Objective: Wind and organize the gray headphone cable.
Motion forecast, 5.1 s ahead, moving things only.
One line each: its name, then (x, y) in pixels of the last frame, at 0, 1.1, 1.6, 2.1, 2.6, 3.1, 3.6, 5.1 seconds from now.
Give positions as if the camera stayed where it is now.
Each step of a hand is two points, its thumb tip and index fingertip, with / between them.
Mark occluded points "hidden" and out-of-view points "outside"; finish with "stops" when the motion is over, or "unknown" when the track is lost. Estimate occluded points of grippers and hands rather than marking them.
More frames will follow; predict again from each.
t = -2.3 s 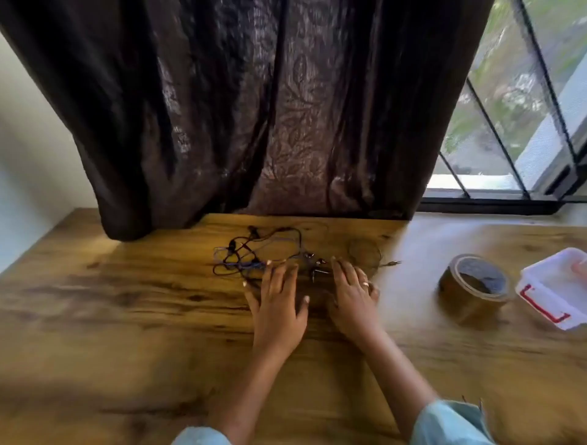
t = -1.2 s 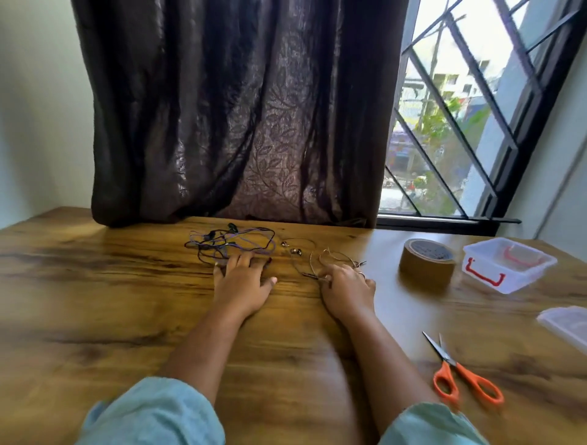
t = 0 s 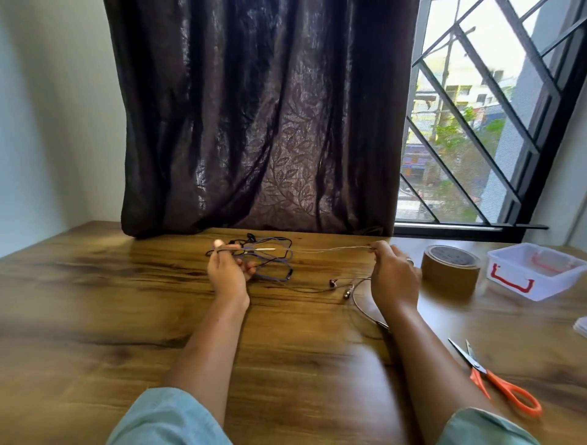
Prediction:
gray wired earphones: (356, 286) (340, 298) (326, 301) (322, 305) (315, 313) (311, 312) (305, 311) (318, 293)
left hand: (221, 244)/(238, 246) (298, 247)/(304, 250) (331, 257)/(333, 231) (309, 254)/(307, 260) (291, 257)/(301, 241) (310, 242)/(320, 256) (231, 230)/(238, 226) (308, 256)/(312, 271)
right hand: (386, 260)/(375, 247) (364, 236)/(357, 238) (332, 253)/(315, 246) (380, 227)/(374, 221) (365, 249)/(356, 241) (364, 240)/(356, 236) (341, 255)/(334, 267) (334, 247)/(332, 261)

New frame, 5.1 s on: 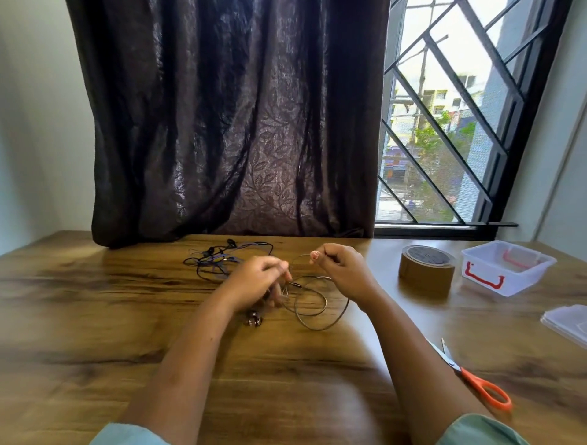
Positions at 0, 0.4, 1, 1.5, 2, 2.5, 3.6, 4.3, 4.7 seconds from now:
gray wired earphones: (298, 298) (292, 309) (289, 304) (289, 304) (320, 305) (320, 318) (323, 310) (318, 323) (318, 318)
left hand: (286, 261)/(290, 277) (302, 255)/(298, 255) (276, 258)/(288, 252) (282, 258)/(286, 265) (266, 249)/(270, 255) (282, 249)/(279, 258) (257, 230)/(271, 233) (272, 255)/(267, 226) (295, 282)/(315, 267)
right hand: (312, 252)/(311, 266) (295, 259)/(299, 272) (318, 244)/(314, 251) (328, 230)/(317, 235) (402, 251)/(413, 219) (337, 244)/(322, 241) (367, 252)/(355, 249) (283, 268)/(284, 267) (319, 241)/(322, 246)

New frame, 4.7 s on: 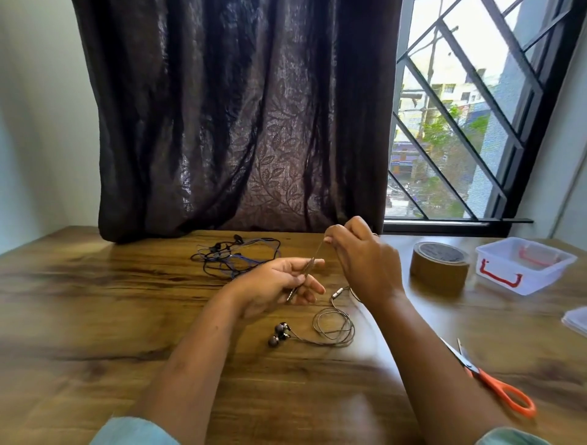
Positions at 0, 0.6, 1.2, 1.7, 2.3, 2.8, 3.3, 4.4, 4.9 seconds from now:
gray wired earphones: (328, 317) (319, 327) (327, 313) (302, 322) (323, 323) (330, 335) (320, 338) (279, 253) (296, 264)
left hand: (305, 279)/(325, 264) (272, 229)/(278, 209) (314, 265)/(336, 257) (260, 228)/(260, 206) (302, 256)/(322, 251) (299, 235)/(314, 214) (276, 243)/(276, 213) (277, 234)/(291, 218) (288, 264)/(302, 268)
right hand: (330, 236)/(332, 242) (289, 267)/(286, 266) (332, 234)/(331, 236) (284, 269)/(290, 273) (317, 245)/(326, 250) (319, 264)/(312, 259) (283, 272)/(285, 270) (293, 270)/(292, 275) (298, 266)/(301, 265)

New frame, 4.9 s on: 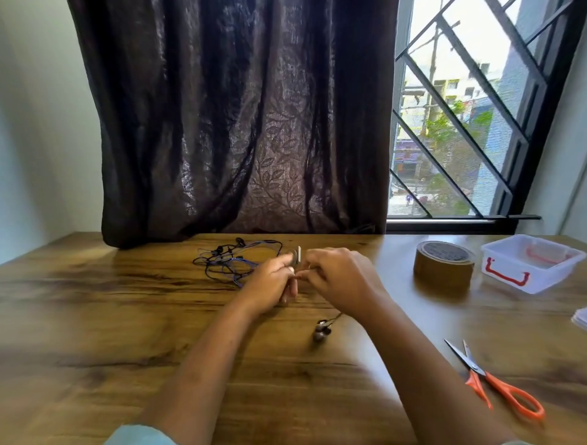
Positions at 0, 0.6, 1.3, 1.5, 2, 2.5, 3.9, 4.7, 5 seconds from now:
gray wired earphones: (296, 266) (300, 257) (274, 255) (272, 258) (296, 279) (303, 285) (309, 289) stops
left hand: (288, 267)/(304, 270) (291, 250)/(320, 246) (267, 239)/(280, 228) (268, 246)/(281, 233) (300, 273)/(313, 277) (299, 271)/(313, 277) (304, 265)/(307, 279) (300, 266)/(309, 274) (302, 272)/(315, 278)
right hand: (299, 269)/(302, 268) (327, 249)/(320, 249) (292, 267)/(290, 283) (284, 281)/(281, 285) (301, 271)/(295, 265) (297, 269)/(293, 268) (323, 274)/(304, 262) (302, 281)/(308, 279) (307, 279)/(299, 266)

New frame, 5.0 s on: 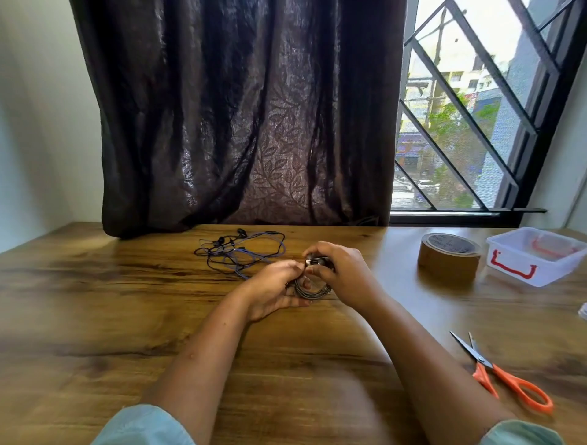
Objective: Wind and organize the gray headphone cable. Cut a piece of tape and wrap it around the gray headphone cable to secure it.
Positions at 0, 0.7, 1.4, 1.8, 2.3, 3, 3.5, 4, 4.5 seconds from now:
left hand: (306, 263)/(319, 269) (299, 260)/(313, 265) (302, 271)/(309, 269) (298, 267)/(308, 270) (304, 275)/(306, 276) (297, 278)/(309, 278) (303, 271)/(303, 270) (296, 250)/(302, 258) (360, 276)/(362, 280)
right hand: (310, 270)/(302, 257) (307, 271)/(302, 265) (309, 273)/(312, 266) (304, 278)/(303, 261) (314, 269)/(312, 268) (304, 280)/(311, 265) (309, 277)/(312, 272) (327, 255)/(317, 260) (391, 239)/(380, 233)

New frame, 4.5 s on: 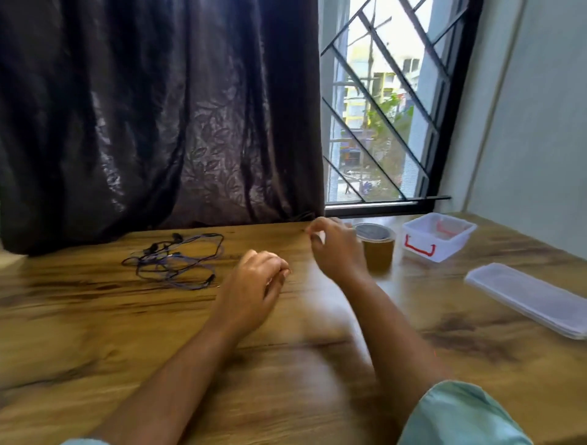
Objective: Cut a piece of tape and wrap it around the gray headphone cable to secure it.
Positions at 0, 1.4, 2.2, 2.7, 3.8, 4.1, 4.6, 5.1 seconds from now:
brown tape roll: (375, 246) (315, 255) (352, 268) (345, 284) (347, 286) (344, 285) (343, 292) (343, 298)
orange-handled scissors: (392, 336) (392, 336) (392, 336) (392, 336) (375, 356) (380, 338) (389, 285) (350, 281)
left hand: (285, 270)/(288, 274) (300, 237)/(300, 239) (317, 265)/(321, 262) (317, 302)/(325, 297) (332, 299)/(330, 293) (330, 297)/(327, 295) (333, 306)/(325, 307) (331, 310)/(325, 309)
right hand: (314, 233)/(305, 229) (324, 261)/(327, 260) (376, 287)/(370, 267) (381, 298)/(375, 273) (393, 358)/(387, 345) (391, 357)/(387, 344) (400, 295)/(366, 263) (356, 265)/(327, 269)

